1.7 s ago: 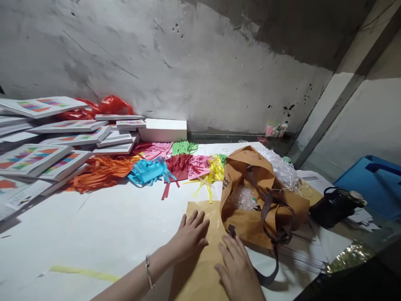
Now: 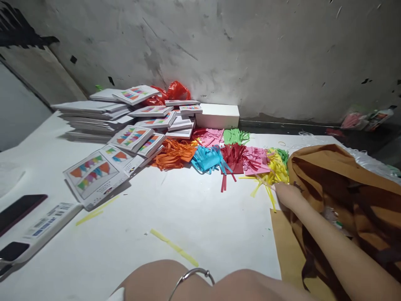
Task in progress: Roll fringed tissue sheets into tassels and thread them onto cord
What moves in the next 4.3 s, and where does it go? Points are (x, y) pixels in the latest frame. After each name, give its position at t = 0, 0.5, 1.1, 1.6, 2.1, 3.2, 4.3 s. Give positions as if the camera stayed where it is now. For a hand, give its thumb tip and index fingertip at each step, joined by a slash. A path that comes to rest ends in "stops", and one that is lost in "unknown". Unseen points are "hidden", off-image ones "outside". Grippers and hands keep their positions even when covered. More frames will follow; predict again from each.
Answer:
brown tote bag: (348, 213) (363, 218) (361, 224) stops
stack of green fringed tissue: (283, 156) (283, 156) (283, 156) (282, 160) (292, 171) (287, 173) (287, 179)
stack of yellow fringed tissue: (274, 170) (274, 170) (269, 159) (267, 160) (270, 165) (265, 171) (265, 171)
right hand: (271, 187)/(273, 185) (300, 169)/(299, 168) (278, 180)/(278, 175) (274, 179)/(275, 174) (302, 180)/(304, 178) (287, 181)/(287, 181) (284, 181)/(288, 180)

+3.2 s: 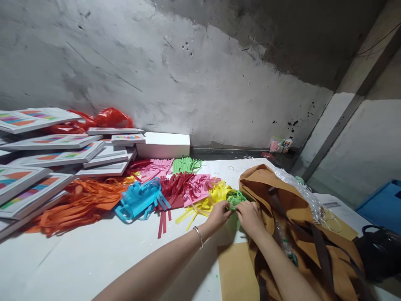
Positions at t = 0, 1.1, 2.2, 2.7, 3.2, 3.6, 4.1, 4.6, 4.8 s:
stack of green fringed tissue: (236, 201) (237, 207) (237, 207) (227, 179) (236, 190) stops
left hand: (235, 211)/(233, 207) (233, 213)/(232, 212) (234, 203)/(232, 199) (227, 159)/(225, 157) (254, 236)/(256, 220) outside outside unknown
right hand: (234, 211)/(234, 211) (233, 210)/(237, 208) (237, 216)/(238, 219) unknown

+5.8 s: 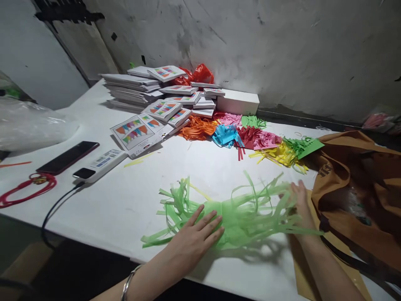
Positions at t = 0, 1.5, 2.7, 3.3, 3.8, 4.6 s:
green fringed tissue sheet: (231, 221) (225, 227) (221, 228) (219, 224) (220, 231) (222, 228)
left hand: (208, 239)/(225, 232) (210, 231)/(206, 242) (211, 234)/(210, 240) (210, 221)/(205, 226) (213, 229)/(210, 238) (211, 224)/(212, 230)
right hand: (282, 188)/(288, 177) (239, 230)/(238, 238) (233, 234)/(229, 240) (234, 229)/(224, 226) (232, 236)/(225, 237) (234, 235)/(226, 233)

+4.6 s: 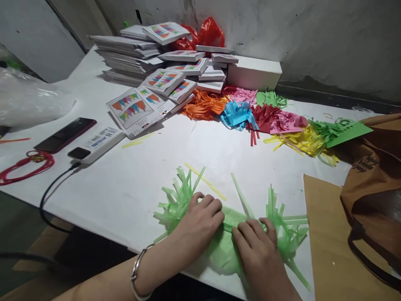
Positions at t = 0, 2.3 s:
green fringed tissue sheet: (229, 224) (230, 216)
right hand: (243, 237)/(233, 231) (239, 224)/(241, 227)

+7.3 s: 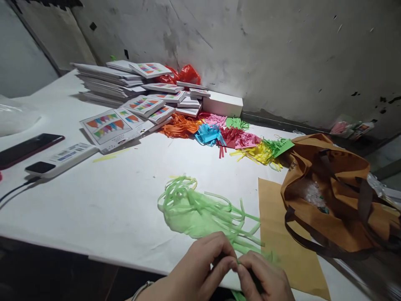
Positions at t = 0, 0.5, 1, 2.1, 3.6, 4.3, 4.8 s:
green fringed tissue sheet: (238, 266) (227, 264) (202, 243) (122, 164) stops
green fringed tissue sheet: (200, 216) (200, 216) (200, 216) (205, 227) (201, 236) (199, 234) (197, 238)
left hand: (233, 257)/(231, 271) (223, 260)/(218, 268) (158, 216)/(163, 222) (190, 244)/(199, 219) (192, 239)/(194, 245) (186, 227)/(183, 236) (193, 235)/(189, 242)

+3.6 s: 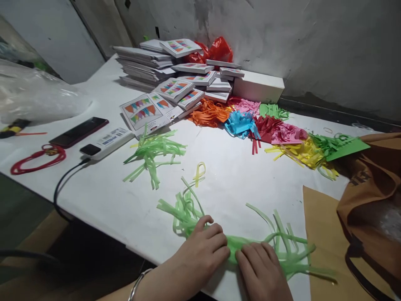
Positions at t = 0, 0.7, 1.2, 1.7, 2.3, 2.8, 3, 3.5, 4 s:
green fringed tissue sheet: (233, 247) (231, 244) (230, 249) (238, 251) (230, 252) (238, 256) (239, 256) (236, 252) outside
left hand: (224, 249)/(226, 258) (217, 231)/(213, 241) (225, 247)/(221, 253) (219, 233)/(220, 240) (226, 245)/(225, 254) (224, 243)/(224, 253) (223, 244)/(223, 252) (232, 250)/(229, 260) outside/(293, 300)
right hand: (248, 263)/(237, 255) (248, 250)/(244, 244) (247, 263)/(236, 259) (257, 251)/(256, 250) (241, 259)/(233, 260) (259, 256)/(255, 264) (259, 252)/(258, 263) (252, 264)/(240, 260) (304, 300)/(296, 293)

